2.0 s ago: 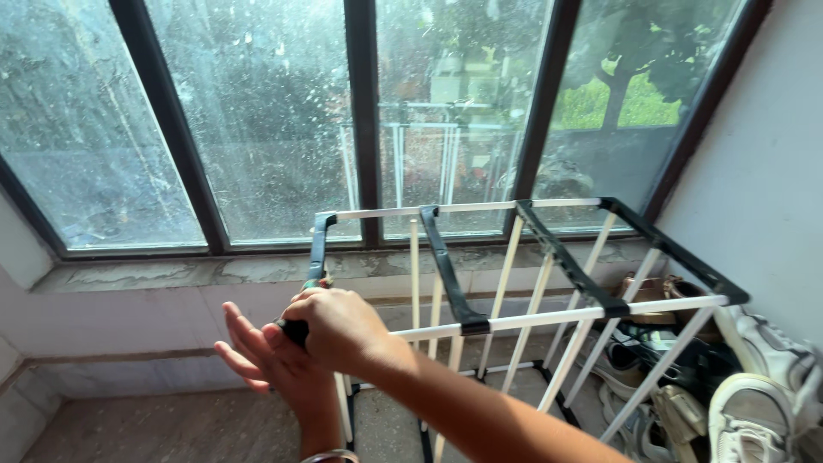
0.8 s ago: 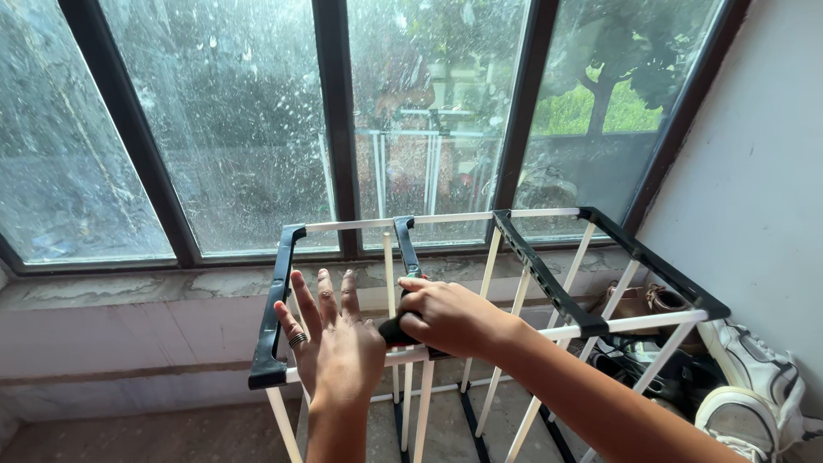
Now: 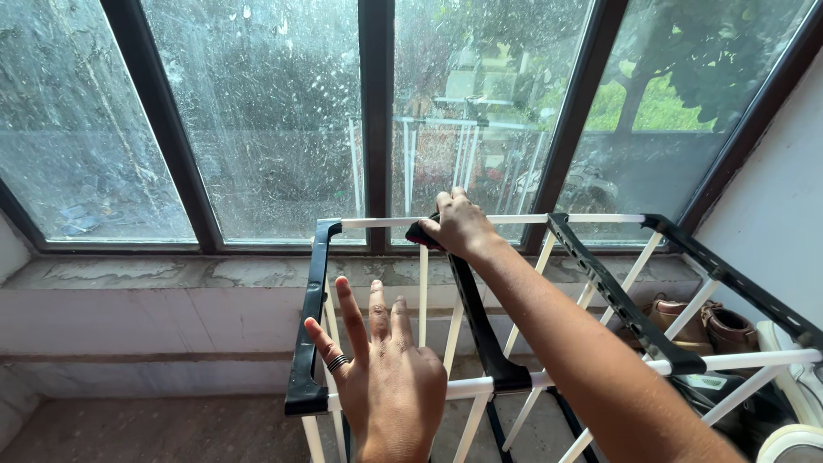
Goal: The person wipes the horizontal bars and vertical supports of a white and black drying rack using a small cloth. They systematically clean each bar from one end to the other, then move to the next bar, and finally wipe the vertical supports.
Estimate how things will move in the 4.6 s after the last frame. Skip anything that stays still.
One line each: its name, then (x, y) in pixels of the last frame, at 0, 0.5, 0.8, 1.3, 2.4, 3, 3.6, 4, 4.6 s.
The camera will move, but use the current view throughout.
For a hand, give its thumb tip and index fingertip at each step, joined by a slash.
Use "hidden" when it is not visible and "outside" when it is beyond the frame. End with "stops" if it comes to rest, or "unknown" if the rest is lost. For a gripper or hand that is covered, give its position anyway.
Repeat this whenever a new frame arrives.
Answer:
small black and red cloth: (424, 233) (443, 309) (470, 365) (441, 293) (429, 261) (453, 331) (627, 255) (626, 354) (575, 282)
left hand: (411, 354)/(391, 302) (409, 354)/(382, 308) (404, 361)/(378, 312) (404, 359)/(384, 315) (402, 351)/(383, 324) (397, 343)/(378, 330) (395, 331)/(381, 280) (578, 312)/(564, 252) (568, 337)/(553, 275)
right hand: (423, 222)/(444, 211) (433, 306)/(450, 283) (455, 377)/(463, 348) (435, 290)/(446, 275) (428, 254)/(440, 234) (451, 328)/(458, 303) (649, 241)/(619, 228) (629, 361)/(613, 342) (572, 278)/(580, 242)

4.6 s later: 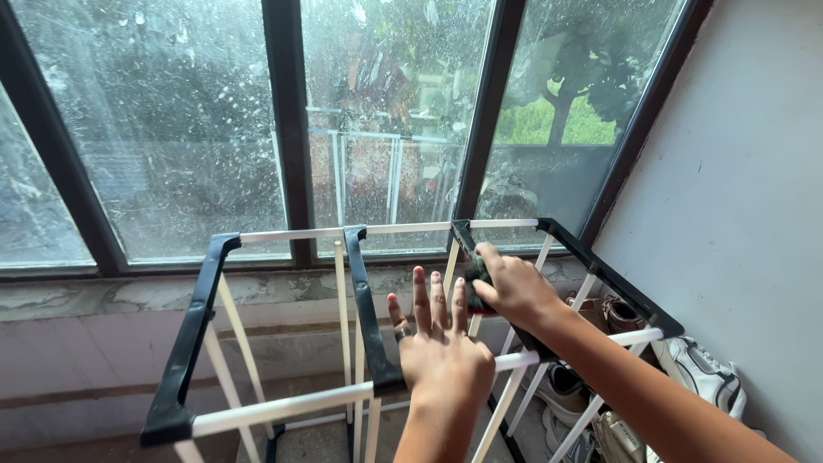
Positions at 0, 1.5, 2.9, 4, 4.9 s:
small black and red cloth: (478, 286) (479, 293) (477, 292) (527, 273) (405, 276)
left hand: (465, 336)/(452, 279) (460, 344)/(427, 290) (462, 330)/(428, 292) outside (352, 255)/(344, 242)
right hand: (475, 282)/(482, 249) (480, 291)/(495, 260) (480, 289)/(497, 272) (537, 262)/(529, 260) (381, 239)/(379, 264)

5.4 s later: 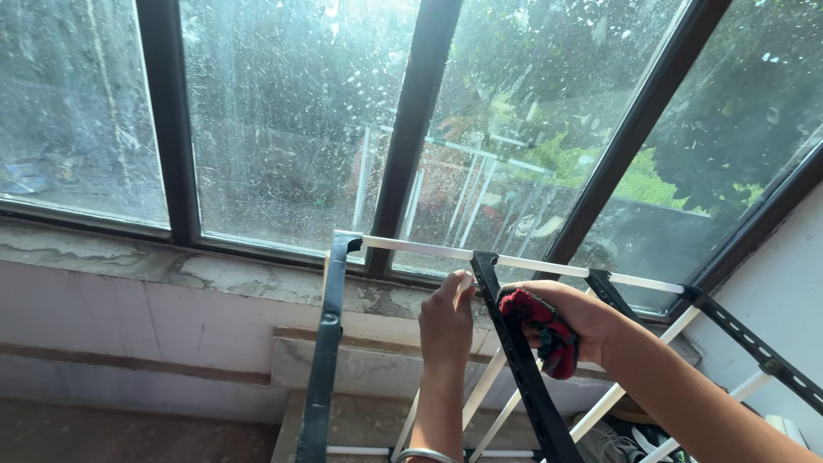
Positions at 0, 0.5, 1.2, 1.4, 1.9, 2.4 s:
small black and red cloth: (541, 329) (540, 334) (528, 330) (525, 320) (497, 312) (491, 283)
loose white rack rod: (414, 409) (415, 403) (421, 395) (422, 392) (420, 396) (434, 387)
left hand: (469, 287)/(466, 273) (473, 288)/(470, 273) (470, 290)/(466, 269) (469, 290)/(464, 268) (467, 297)/(463, 267) (376, 309)/(333, 282)
right hand: (516, 285)/(509, 305) (509, 289)/(495, 304) (486, 288)/(494, 308) (478, 286)/(484, 307) (468, 302)/(488, 309) (465, 275)/(489, 273)

